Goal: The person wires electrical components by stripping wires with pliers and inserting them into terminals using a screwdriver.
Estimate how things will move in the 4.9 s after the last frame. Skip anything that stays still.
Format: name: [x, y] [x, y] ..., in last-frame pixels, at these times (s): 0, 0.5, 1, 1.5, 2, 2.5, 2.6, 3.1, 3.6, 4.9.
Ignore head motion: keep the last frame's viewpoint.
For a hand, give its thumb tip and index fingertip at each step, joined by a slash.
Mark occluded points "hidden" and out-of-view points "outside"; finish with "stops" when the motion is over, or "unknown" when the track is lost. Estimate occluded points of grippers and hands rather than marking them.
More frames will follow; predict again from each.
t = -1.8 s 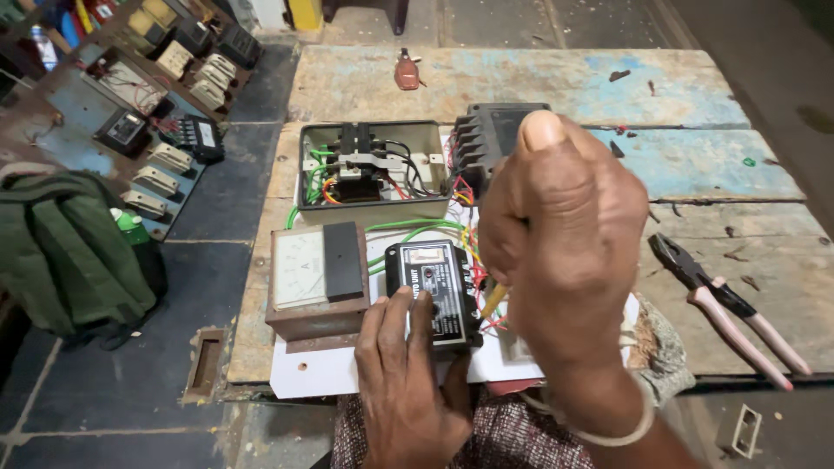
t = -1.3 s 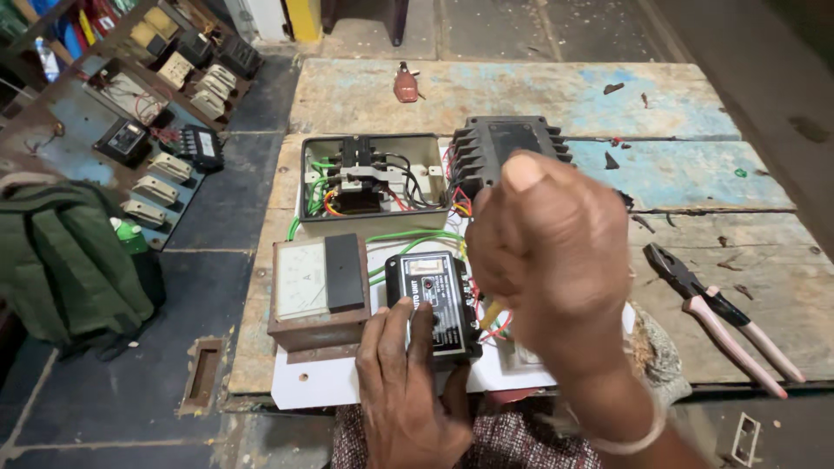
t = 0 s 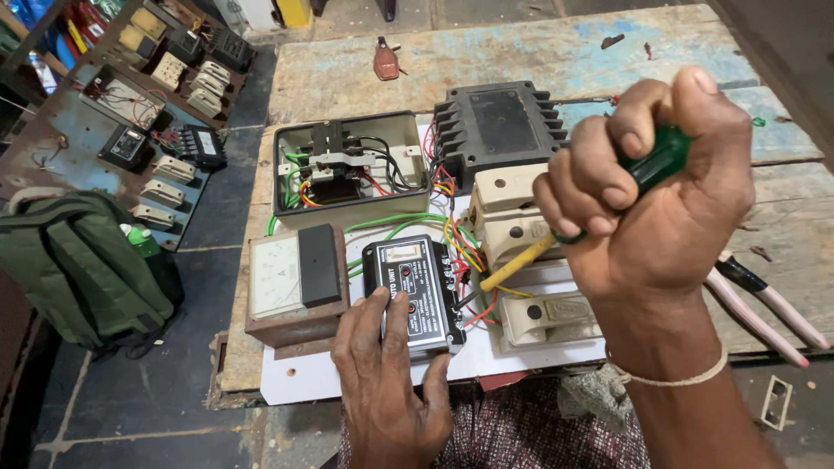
green-handled screwdriver with yellow shaft: [573, 228] [524, 215] [481, 215] [463, 243] [409, 248] [395, 246] [422, 255] [462, 256] [450, 257] [425, 245]
thin yellow wire: [513, 290] [513, 290] [513, 290] [513, 290] [502, 293] [474, 268] [472, 264] [478, 283] hidden [464, 283]
left hand: [443, 358]/[399, 298] [431, 359]/[402, 302] [463, 281]/[475, 282] [467, 290]/[485, 284] [462, 280]/[461, 274] [422, 266]/[424, 284] [446, 281]/[445, 294] [457, 295]/[464, 270] [447, 291]/[441, 301] [444, 272]/[453, 298]
right hand: [703, 71]/[641, 161] [541, 79]/[514, 184] [547, 54]/[437, 198] [532, 83]/[432, 195] [506, 308]/[538, 299] [493, 295]/[501, 278] [495, 287]/[500, 275] [493, 290]/[478, 269] [466, 298]/[461, 271] [479, 296]/[467, 279]

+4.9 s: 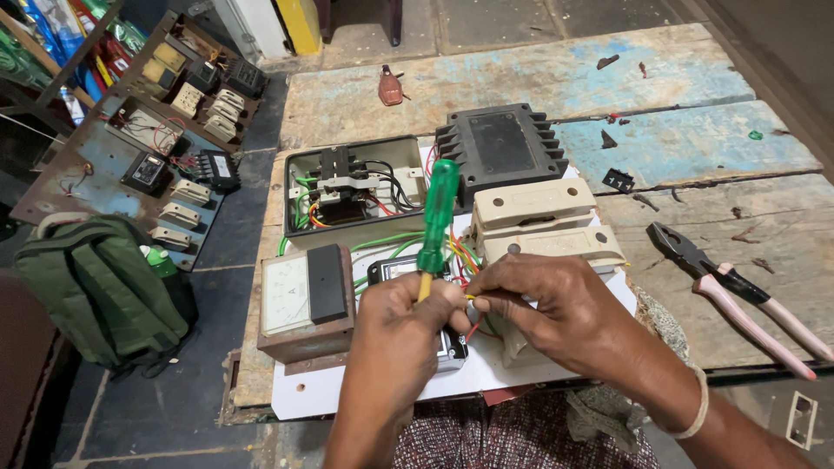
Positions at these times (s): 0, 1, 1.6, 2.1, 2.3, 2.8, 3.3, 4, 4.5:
green-handled screwdriver with yellow shaft: [431, 261] [387, 291] [388, 291] [392, 292] stops
thin yellow wire: [469, 297] [476, 333] stops
left hand: [450, 287]/[459, 312] [413, 320]/[416, 320] [413, 319]/[416, 319] [416, 319]/[417, 324] [416, 318]/[419, 323] [417, 319]/[418, 324] [419, 320]/[421, 325] stops
right hand: [484, 310]/[472, 293] [494, 341]/[493, 326] [494, 339]/[489, 325] [497, 341]/[489, 325] [496, 339]/[491, 325] [494, 341]/[491, 327] [493, 342]/[488, 326] [490, 337]/[487, 324] [493, 342]/[481, 320]

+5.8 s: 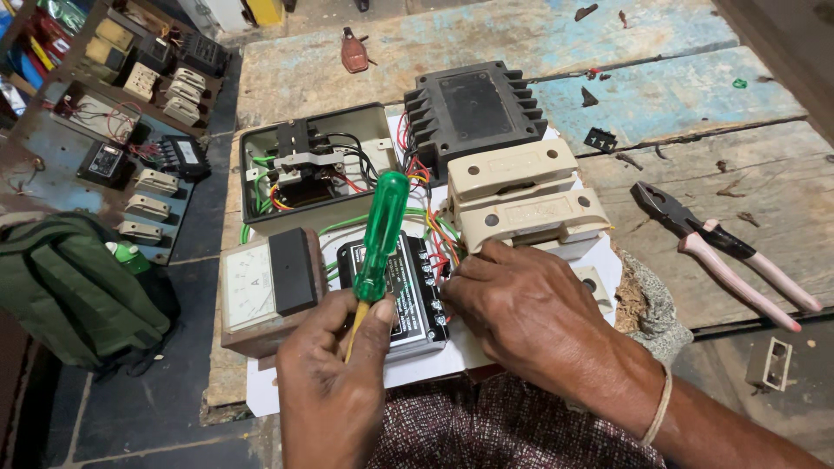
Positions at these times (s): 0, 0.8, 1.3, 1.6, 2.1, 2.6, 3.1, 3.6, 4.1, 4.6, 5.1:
green-handled screwdriver with yellow shaft: [370, 285] [379, 318] [403, 279] [410, 269] [414, 291] [434, 319] [455, 336] [468, 333] [488, 318] [583, 219] [593, 231]
left hand: [389, 307]/[394, 311] [392, 342]/[398, 333] [383, 314]/[379, 290] [391, 307]/[377, 249] [399, 325]/[391, 280] [425, 359]/[421, 317] [416, 301]/[441, 279] [418, 311]/[439, 305] [419, 311]/[451, 307] [418, 310]/[450, 303] [423, 302]/[442, 286]
right hand: [471, 318]/[456, 298] [471, 313]/[463, 297] [471, 312]/[463, 295] [463, 312]/[465, 291] [458, 306]/[450, 228] [454, 312]/[434, 258] [476, 302]/[454, 268] [470, 317]/[454, 265] [474, 311]/[460, 259] [525, 234]/[515, 221] [605, 262]/[590, 248]

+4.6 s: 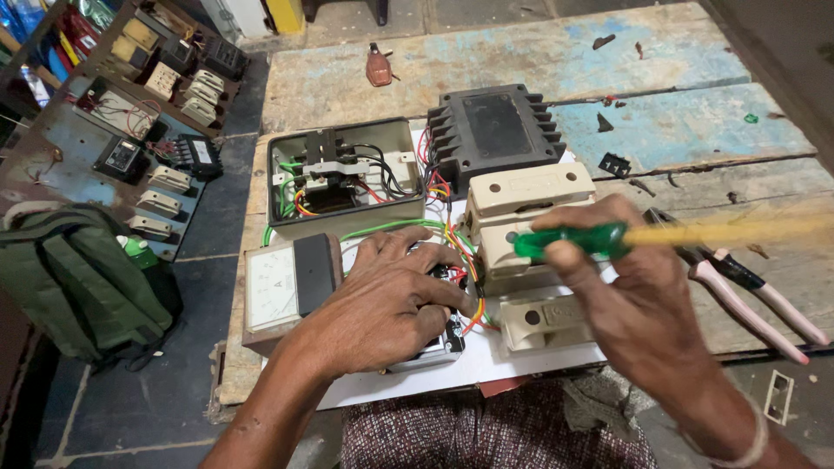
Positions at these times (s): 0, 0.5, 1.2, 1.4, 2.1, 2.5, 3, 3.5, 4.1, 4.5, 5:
green-handled screwdriver with yellow shaft: [610, 240] [612, 252] [702, 254] [599, 231] [490, 221] [486, 236] [489, 246] [477, 232] [496, 214] [462, 238] [445, 238]
left hand: [437, 320]/[467, 314] [444, 311]/[462, 297] [464, 271]/[472, 263] [469, 285]/[484, 267] [455, 295]/[464, 288] [450, 300]/[467, 288] [449, 304]/[466, 287] [443, 299]/[458, 289] [441, 288]/[455, 272] [430, 284]/[438, 258] [466, 272]/[455, 218]
right hand: [553, 250]/[541, 238] [624, 282]/[607, 269] [799, 207]/[744, 205] [673, 189]/[631, 203] [480, 176]/[477, 178] [481, 226]/[460, 154] [497, 239]/[471, 134] [464, 270]/[461, 139] [468, 272]/[464, 252] [445, 289]/[434, 252] [446, 297]/[438, 252]

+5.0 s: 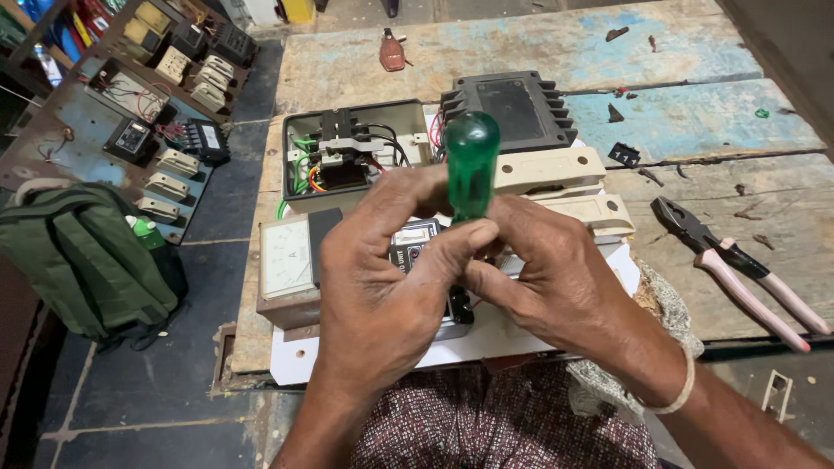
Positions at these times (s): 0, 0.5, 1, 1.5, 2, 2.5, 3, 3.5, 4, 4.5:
green-handled screwdriver with yellow shaft: [469, 202] [490, 202] [483, 213] [346, 205] [459, 267] [456, 269] [456, 256] [397, 277] stops
left hand: [489, 235]/[479, 182] [500, 231]/[493, 183] [508, 242]/[497, 205] [388, 226]/[396, 206] [455, 284]/[458, 266] [478, 270]/[476, 266] [467, 269]/[468, 270] [430, 271]/[426, 264] [429, 275]/[425, 274] [430, 274]/[423, 280]
right hand: [463, 269]/[456, 224] [470, 274]/[460, 253] [477, 278]/[473, 259] [553, 247]/[537, 247] [513, 310]/[520, 275] [497, 275]/[500, 255] [499, 282]/[493, 261] [504, 294]/[497, 280] [502, 304]/[490, 287] [500, 308]/[491, 287]

